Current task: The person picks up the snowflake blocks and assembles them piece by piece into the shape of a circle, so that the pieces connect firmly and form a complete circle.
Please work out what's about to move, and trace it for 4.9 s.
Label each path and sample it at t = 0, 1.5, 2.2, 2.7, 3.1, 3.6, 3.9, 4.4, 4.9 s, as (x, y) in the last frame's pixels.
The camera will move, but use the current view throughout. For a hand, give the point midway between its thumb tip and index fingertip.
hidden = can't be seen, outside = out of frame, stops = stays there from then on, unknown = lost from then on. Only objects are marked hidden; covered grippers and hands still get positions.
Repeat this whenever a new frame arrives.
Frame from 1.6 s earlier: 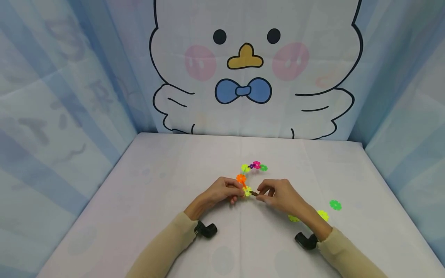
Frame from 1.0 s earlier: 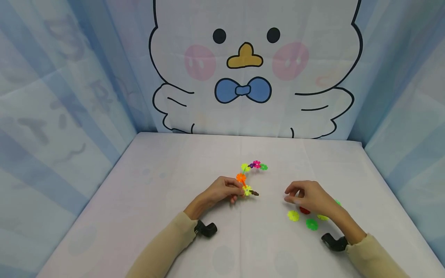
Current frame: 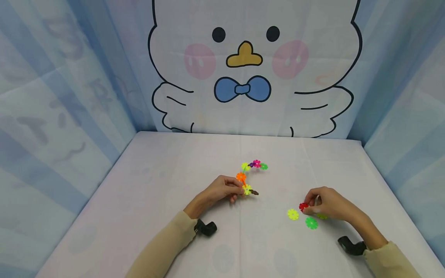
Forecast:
red snowflake block: (304, 207) (265, 197) (261, 197) (260, 197) (259, 197) (259, 196) stops
right hand: (304, 208) (268, 197) (264, 197) (263, 196) (262, 196) (262, 195) stops

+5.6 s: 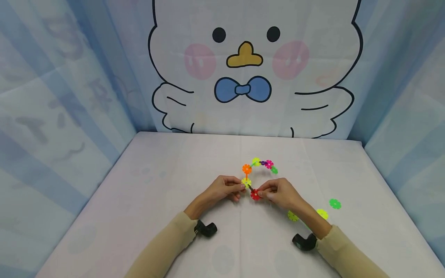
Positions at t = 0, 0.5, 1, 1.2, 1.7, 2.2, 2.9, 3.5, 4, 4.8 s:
yellow snowflake block: (293, 216) (293, 216) (293, 216) (293, 216) (293, 216) (292, 214) (293, 214) (294, 213) (294, 209) (277, 195)
right hand: (260, 193) (255, 192) (259, 195) (267, 199) (283, 204) (293, 214) (294, 214) (295, 214) (295, 211) (278, 198)

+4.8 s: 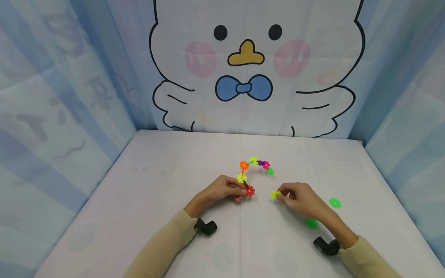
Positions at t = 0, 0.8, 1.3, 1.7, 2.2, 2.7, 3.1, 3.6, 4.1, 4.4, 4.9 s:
yellow snowflake block: (277, 195) (259, 191) (258, 192) (258, 192) stops
right hand: (278, 197) (261, 195) (259, 195) (259, 194) (258, 195) (257, 195) (256, 194) (255, 194) (272, 194) (291, 197) (315, 208)

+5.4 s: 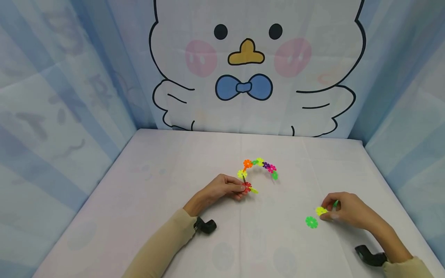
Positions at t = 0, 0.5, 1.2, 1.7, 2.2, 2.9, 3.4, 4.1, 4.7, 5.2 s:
curved chain of multicolored snowflake blocks: (248, 164) (248, 164) (248, 164) (248, 163) (247, 163) (248, 162) (247, 161) (246, 162) (258, 156) (254, 157)
yellow snowflake block: (321, 211) (321, 210) (293, 199) (274, 195) (264, 194) (261, 194) (260, 194) (260, 196) (260, 190) (257, 191)
left hand: (246, 188) (246, 188) (246, 188) (247, 188) (246, 188) (247, 188) (246, 188) (246, 190) (252, 190) (254, 192)
right hand: (321, 213) (319, 208) (295, 197) (277, 193) (266, 193) (265, 193) (264, 194) (264, 196) (264, 190) (261, 191)

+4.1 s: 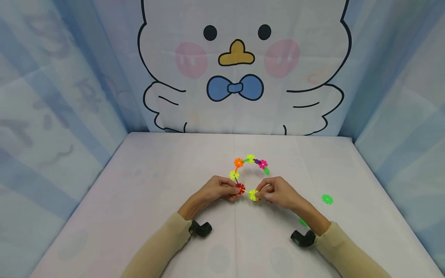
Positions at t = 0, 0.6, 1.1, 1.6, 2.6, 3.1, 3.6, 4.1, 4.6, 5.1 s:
curved chain of multicolored snowflake blocks: (239, 162) (250, 156) (247, 157) stops
red snowflake block: (241, 188) (242, 179) (239, 181) stops
yellow snowflake block: (247, 192) (247, 185) stops
green snowflake block: (327, 199) (327, 199) (327, 199) (327, 199) (328, 197) (327, 197) (314, 191) (285, 187) (263, 188) (258, 190)
right hand: (258, 195) (257, 189) (255, 191) (274, 188) (327, 199) (329, 197) (317, 190) (289, 188) (268, 190) (263, 192)

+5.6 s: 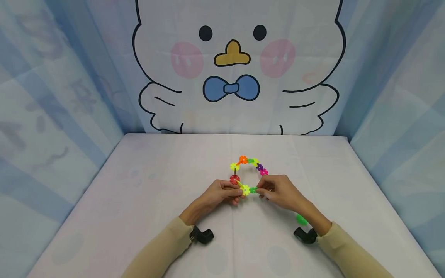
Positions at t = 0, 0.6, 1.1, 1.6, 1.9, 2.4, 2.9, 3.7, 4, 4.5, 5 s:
green snowflake block: (301, 219) (301, 219) (301, 219) (301, 219) (301, 219) (301, 219) (302, 217) (297, 208) (287, 203) (271, 194) (261, 191)
right hand: (259, 192) (258, 192) (256, 193) (256, 192) (266, 193) (292, 209) (303, 218) (298, 210) (289, 205) (271, 194) (262, 190)

